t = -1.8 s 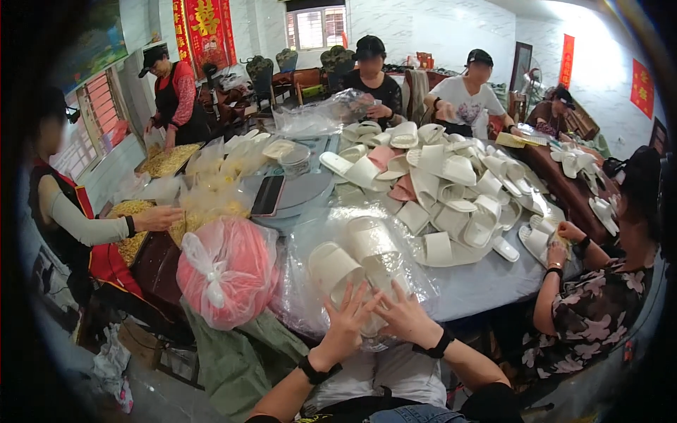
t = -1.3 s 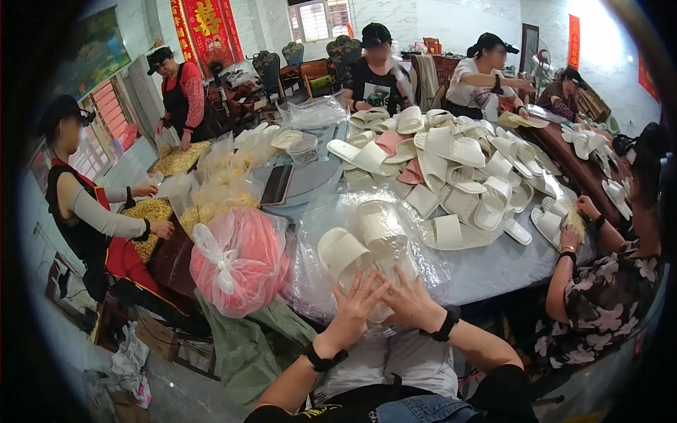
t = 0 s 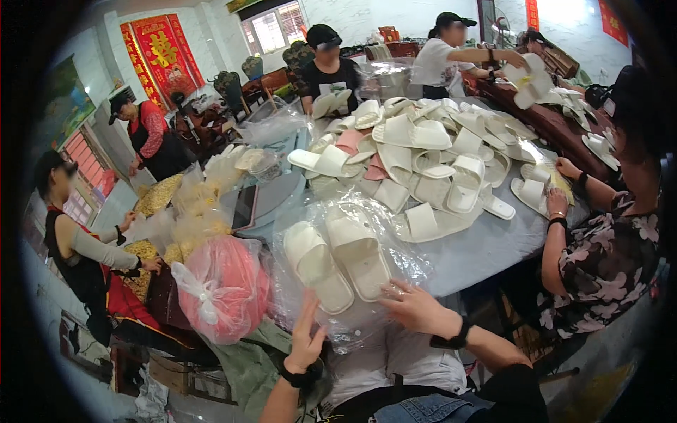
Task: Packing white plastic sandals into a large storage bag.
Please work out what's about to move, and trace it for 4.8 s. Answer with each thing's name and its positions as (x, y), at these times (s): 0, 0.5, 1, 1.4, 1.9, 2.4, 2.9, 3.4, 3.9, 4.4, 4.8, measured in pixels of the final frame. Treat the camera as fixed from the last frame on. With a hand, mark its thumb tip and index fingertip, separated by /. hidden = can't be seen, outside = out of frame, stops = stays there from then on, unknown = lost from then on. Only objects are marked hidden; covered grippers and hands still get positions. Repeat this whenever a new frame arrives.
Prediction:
white sandal pair in clear plastic bag: (338, 257) (341, 260) (339, 261) (341, 263) (337, 259) (315, 262) (268, 308) (210, 390) (251, 384) (275, 360) (261, 383)
large green woven sack: (243, 370) (243, 370) (243, 370) (243, 370) (243, 370) (243, 370) (243, 370) (243, 370) (290, 355) (245, 377) (257, 385)
left hand: (327, 330)/(321, 300) (332, 343)/(343, 326) (343, 357)/(336, 324) (340, 329)/(339, 332) (370, 319)/(360, 286) (323, 300)/(318, 280) (242, 351)/(239, 342) (198, 415)/(197, 406) (237, 398)/(238, 392) (287, 384)/(281, 374) (266, 408)/(267, 408)
right hand: (390, 314)/(382, 296) (430, 277)/(404, 278) (415, 270)/(414, 274) (417, 253)/(421, 264) (406, 256)/(403, 241) (414, 260)/(427, 217) (405, 293)/(393, 278) (333, 394)/(306, 391) (328, 390)/(309, 371) outside outside

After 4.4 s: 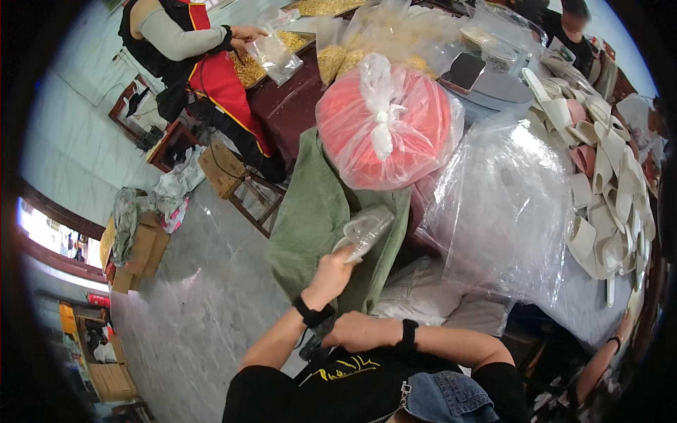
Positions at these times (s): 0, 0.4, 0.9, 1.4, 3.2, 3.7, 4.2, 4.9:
white sandal pair in clear plastic bag: (365, 231) (316, 235) (304, 202) hidden hidden hidden hidden hidden
large green woven sack: (333, 233) (337, 249) (341, 240) (348, 235) (333, 226) stops
left hand: (354, 262)/(357, 249) (298, 262)/(298, 263) (299, 228)/(297, 211) (363, 230)/(363, 222) (465, 240)/(484, 211) (474, 249)/(495, 222) (473, 249)/(490, 220) (473, 262)/(484, 224)
right hand: (343, 345)/(336, 343) (358, 355)/(341, 354) (368, 343)/(346, 332) (379, 342)/(353, 335) (605, 186)/(612, 179) unknown

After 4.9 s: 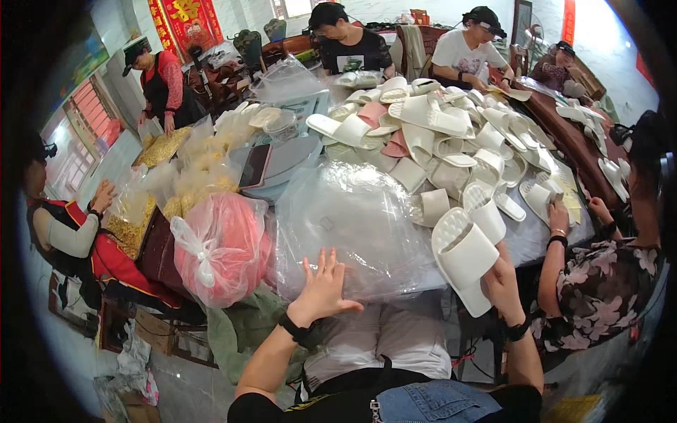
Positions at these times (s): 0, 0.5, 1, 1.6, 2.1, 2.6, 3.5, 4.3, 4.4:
pair of white plastic sandals: (471, 245) (464, 258) (479, 266) (457, 291) (415, 282) (363, 232) (337, 214) (332, 222) (334, 221)
clear plastic bag: (344, 227) (348, 226) (347, 230) (346, 234) (343, 234) (346, 239) (350, 234) (349, 242) (348, 242)
left hand: (355, 297)/(342, 265) (337, 277)/(342, 263) (345, 282)/(348, 277) (345, 262)/(346, 259) (375, 290)/(378, 275) (390, 296)/(392, 279) (315, 286)/(312, 282) (296, 282)/(299, 278) (291, 282)/(295, 278)
right hand: (484, 266)/(479, 249) (479, 280)/(473, 263) (487, 285)/(485, 269) (477, 321)/(465, 304) (419, 302)/(412, 294) (370, 248)/(367, 238) (438, 289)/(421, 276) (399, 239)/(401, 237) (397, 239)/(399, 239)

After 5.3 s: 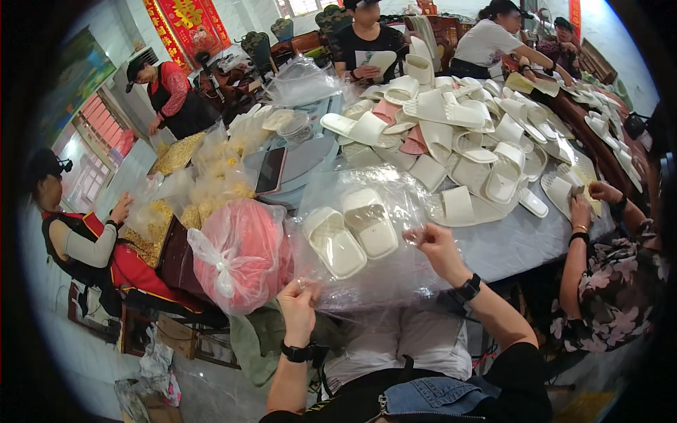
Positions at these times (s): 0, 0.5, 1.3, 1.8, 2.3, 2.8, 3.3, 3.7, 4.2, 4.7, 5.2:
pair of white plastic sandals: (351, 233) (353, 239) (341, 283) (273, 356) (229, 367) (291, 362) (305, 338) (246, 362) (257, 367) (297, 349) (335, 342)
clear plastic bag: (360, 241) (360, 241) (341, 286) (272, 361) (226, 372) (286, 362) (301, 338) (244, 359) (256, 365) (297, 349) (335, 342)
large green woven sack: (264, 341) (264, 341) (264, 341) (264, 341) (290, 325) (267, 344) (270, 348) (268, 352) (266, 346) (275, 350) (286, 344)
left hand: (309, 287)/(310, 278) (303, 303)/(305, 301) (331, 314)/(333, 300) (254, 382)/(251, 363) (217, 396)/(209, 378) (286, 373)/(288, 367) (304, 342)/(309, 340) (242, 371)/(239, 371) (245, 371)/(241, 366) (294, 365)/(272, 347) (341, 349)/(339, 334)
right hand: (412, 238)/(414, 241) (403, 250)/(411, 226) (423, 258)/(418, 244) (400, 299)/(386, 283) (322, 374)/(308, 368) outside (338, 422)/(338, 421) (322, 417)/(322, 415) (329, 413)/(326, 413) (335, 420)/(333, 418) (334, 415)/(327, 420)

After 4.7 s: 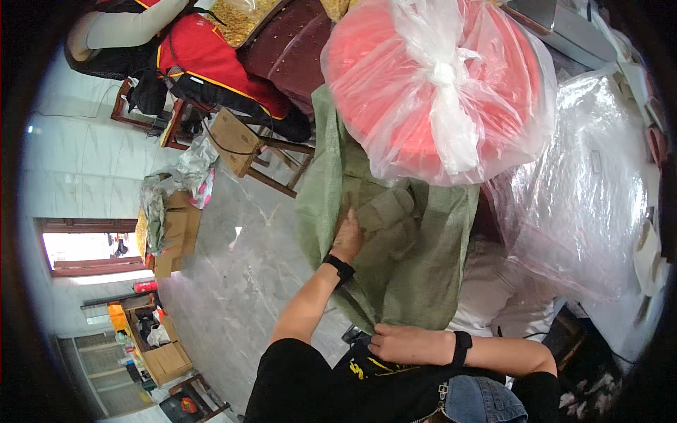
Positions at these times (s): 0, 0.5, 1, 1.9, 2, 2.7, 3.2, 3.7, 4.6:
pair of white plastic sandals: (381, 217) (414, 222) hidden hidden hidden hidden hidden hidden hidden
clear plastic bag: (381, 217) (414, 222) hidden hidden hidden hidden hidden hidden hidden
clear plastic bag: (577, 196) (577, 196) (577, 196) (561, 199) (566, 216) (617, 246) (623, 319) (629, 268) (607, 228)
large green woven sack: (386, 243) (403, 242) (408, 244) hidden hidden (415, 254) stops
left hand: (366, 233)/(354, 198) (416, 233)/(424, 216) (484, 241)/(482, 218) (473, 262)/(492, 249) (434, 255)/(454, 240) (527, 274)/(559, 248) (510, 340)/(544, 281) (542, 333)/(575, 297) (556, 262)/(557, 283)
right hand: (386, 354)/(384, 348) (393, 355)/(379, 352) (391, 354)/(370, 344) unknown

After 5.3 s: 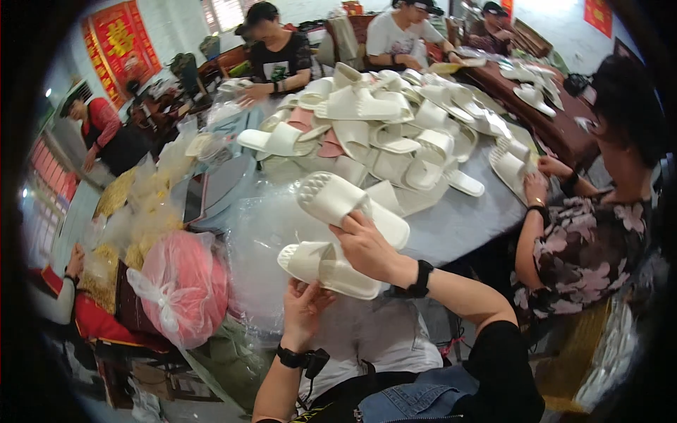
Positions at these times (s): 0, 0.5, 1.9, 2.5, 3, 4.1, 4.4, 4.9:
pair of white plastic sandals: (341, 238) (336, 246) (416, 258) (391, 294) (359, 301) (290, 239) stops
clear plastic bag: (275, 238) (275, 238) (301, 243) (302, 249) (286, 250) (303, 260) (303, 264) (312, 256)
left hand: (315, 282)/(311, 273) (316, 291)/(316, 276) (326, 306)/(321, 278) (306, 296)/(308, 288) (315, 305)/(315, 289) (307, 339)/(311, 311) (303, 329)/(307, 297) (289, 339)/(303, 322)
right hand: (345, 242)/(330, 226) (352, 249)/(336, 239) (439, 271)/(430, 255) (421, 308)/(407, 296) (375, 309)/(361, 303) (334, 281)/(322, 272) (401, 278)/(382, 268) (391, 251)/(367, 253)

